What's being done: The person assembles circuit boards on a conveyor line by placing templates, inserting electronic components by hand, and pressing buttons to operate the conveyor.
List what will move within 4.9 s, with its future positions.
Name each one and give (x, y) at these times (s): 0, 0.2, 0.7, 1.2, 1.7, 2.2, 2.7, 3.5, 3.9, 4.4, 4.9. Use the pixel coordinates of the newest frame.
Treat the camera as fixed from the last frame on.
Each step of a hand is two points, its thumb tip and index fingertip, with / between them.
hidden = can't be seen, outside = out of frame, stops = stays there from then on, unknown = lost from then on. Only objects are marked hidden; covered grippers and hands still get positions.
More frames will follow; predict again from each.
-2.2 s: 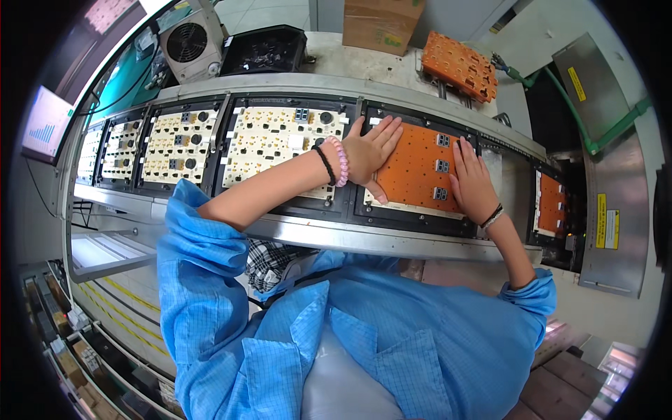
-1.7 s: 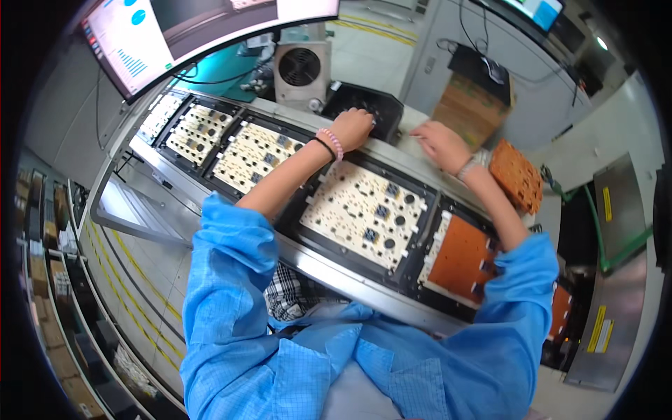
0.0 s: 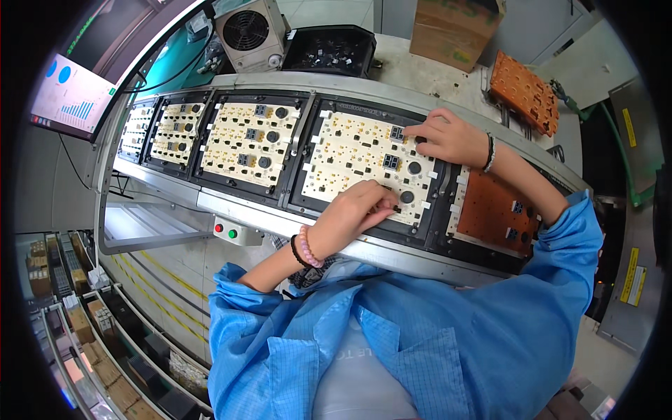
left hand: (387, 213)/(394, 203) (393, 217)/(394, 208) (393, 215)/(393, 206) (401, 212)/(400, 205) (405, 212)/(406, 202) (403, 211)/(403, 202) (401, 210)/(402, 200) (339, 148)/(334, 118) (335, 140)/(328, 108) (341, 140)/(332, 106) (333, 170)/(322, 132)
right hand: (429, 147)/(429, 146) (429, 145)/(429, 144) (426, 150)/(421, 142) (310, 63)/(305, 57) (321, 58)/(324, 58) (359, 82)/(353, 77) (427, 162)/(427, 156) (426, 166)/(413, 147) (462, 159)/(443, 141) (462, 156)/(443, 139) (455, 188)/(442, 166)

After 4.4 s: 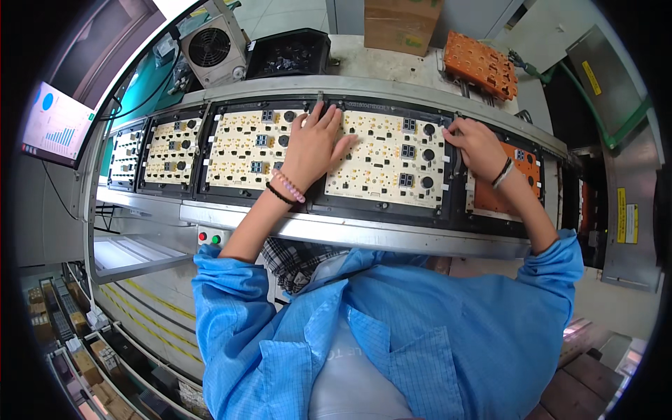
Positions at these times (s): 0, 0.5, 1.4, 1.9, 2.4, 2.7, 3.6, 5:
orange perforated template: (481, 64) (481, 64) (481, 64) (481, 64) (464, 56) (467, 62) (399, 157) (388, 154)
left hand: (351, 142)/(338, 110) (349, 171)/(333, 136) (336, 199)/(330, 164) (340, 200)/(330, 163) (335, 205)/(330, 170) (336, 204)/(333, 175) (342, 213)/(342, 179) (356, 229)/(352, 186)
right hand: (462, 145)/(444, 132) (461, 174)/(446, 156) (463, 204)/(444, 184) (463, 203)/(447, 184) (477, 84)/(471, 63) (488, 70)/(487, 56) (416, 118)/(410, 114) (446, 143)/(449, 118)

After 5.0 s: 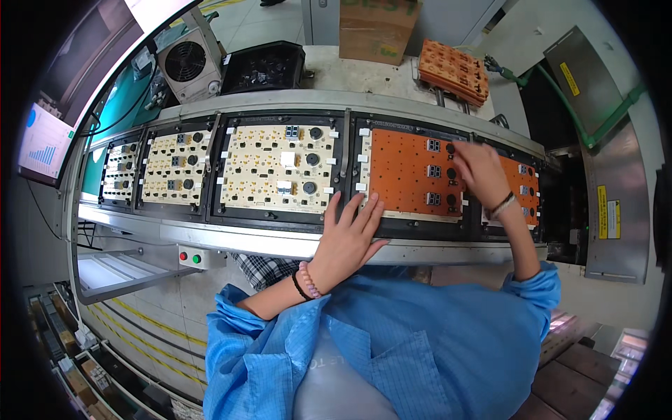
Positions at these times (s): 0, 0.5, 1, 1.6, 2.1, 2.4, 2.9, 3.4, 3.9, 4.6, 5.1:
orange perforated template: (416, 173) (404, 178) stops
left hand: (385, 243)/(382, 204) (392, 238)/(392, 203) (249, 145)/(235, 123) (252, 153)/(236, 128) (249, 182)/(233, 150) (247, 183)/(231, 152) (242, 210)/(225, 176) (246, 205)/(229, 172) (296, 202)/(298, 188) (277, 214)/(254, 168) (253, 204)/(237, 177)
right hand: (458, 160)/(461, 136) (422, 170)/(426, 168) (354, 136)/(333, 125) (362, 146)/(341, 134) (360, 174)/(339, 157) (359, 175)/(340, 157) (360, 204)/(338, 186) (350, 185)/(332, 175) (305, 167)/(296, 151) (299, 116)/(303, 113) (257, 79)/(253, 75)

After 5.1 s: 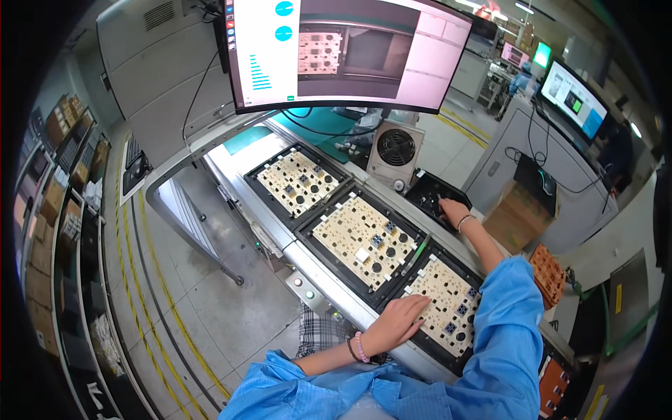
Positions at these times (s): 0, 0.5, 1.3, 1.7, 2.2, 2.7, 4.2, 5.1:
left hand: (422, 321)/(429, 298) (416, 313)/(423, 307) (440, 332)/(448, 328) (428, 345)/(434, 340) (400, 320)/(406, 313) (404, 321)/(410, 314) (451, 344)/(455, 338) (448, 351)/(455, 341)
right hand: (441, 214)/(441, 208) (446, 210)/(446, 208) (492, 303)/(491, 295) (485, 310)/(483, 305) (483, 304)/(483, 294) (435, 209)/(431, 202) (484, 307)/(480, 304) (477, 326)/(476, 324)

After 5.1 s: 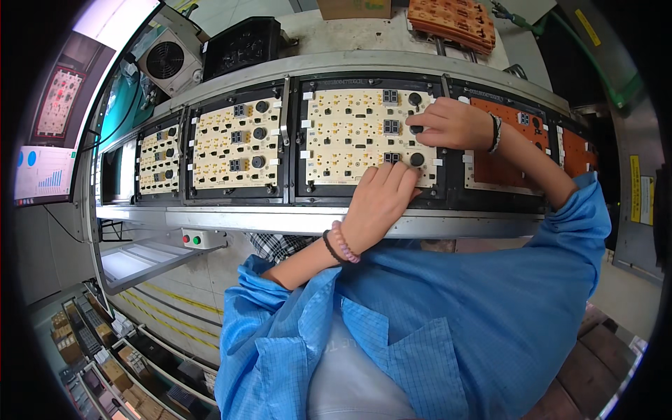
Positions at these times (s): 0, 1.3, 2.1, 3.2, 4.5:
orange perforated template: (452, 21) (441, 14) (371, 122) (383, 134) (371, 134)
left hand: (412, 189)/(412, 174) (341, 196)/(341, 183) (324, 190)/(307, 151) (329, 206)/(323, 168) (302, 210)/(306, 188)
right hand: (432, 136)/(428, 134) (459, 39)/(452, 11) (396, 72)/(393, 72) (420, 96)/(402, 74) (440, 164)/(437, 150)

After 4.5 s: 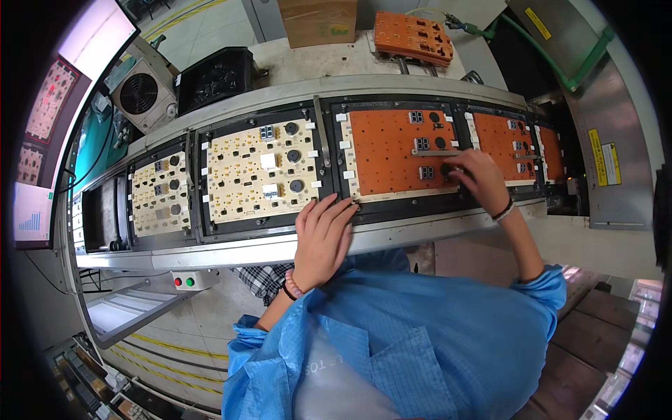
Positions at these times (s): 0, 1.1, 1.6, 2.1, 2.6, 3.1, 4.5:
left hand: (347, 227)/(353, 206) (240, 167)/(217, 140) (236, 162)/(215, 137) (235, 161)/(217, 137) (233, 159)/(219, 137) (239, 158)/(220, 135) (236, 223)/(215, 188)
right hand: (455, 171)/(452, 160) (365, 129)/(344, 117) (345, 133)/(319, 120) (345, 129)/(323, 119) (350, 133)/(323, 120) (351, 129)/(327, 120) (355, 193)/(328, 176)

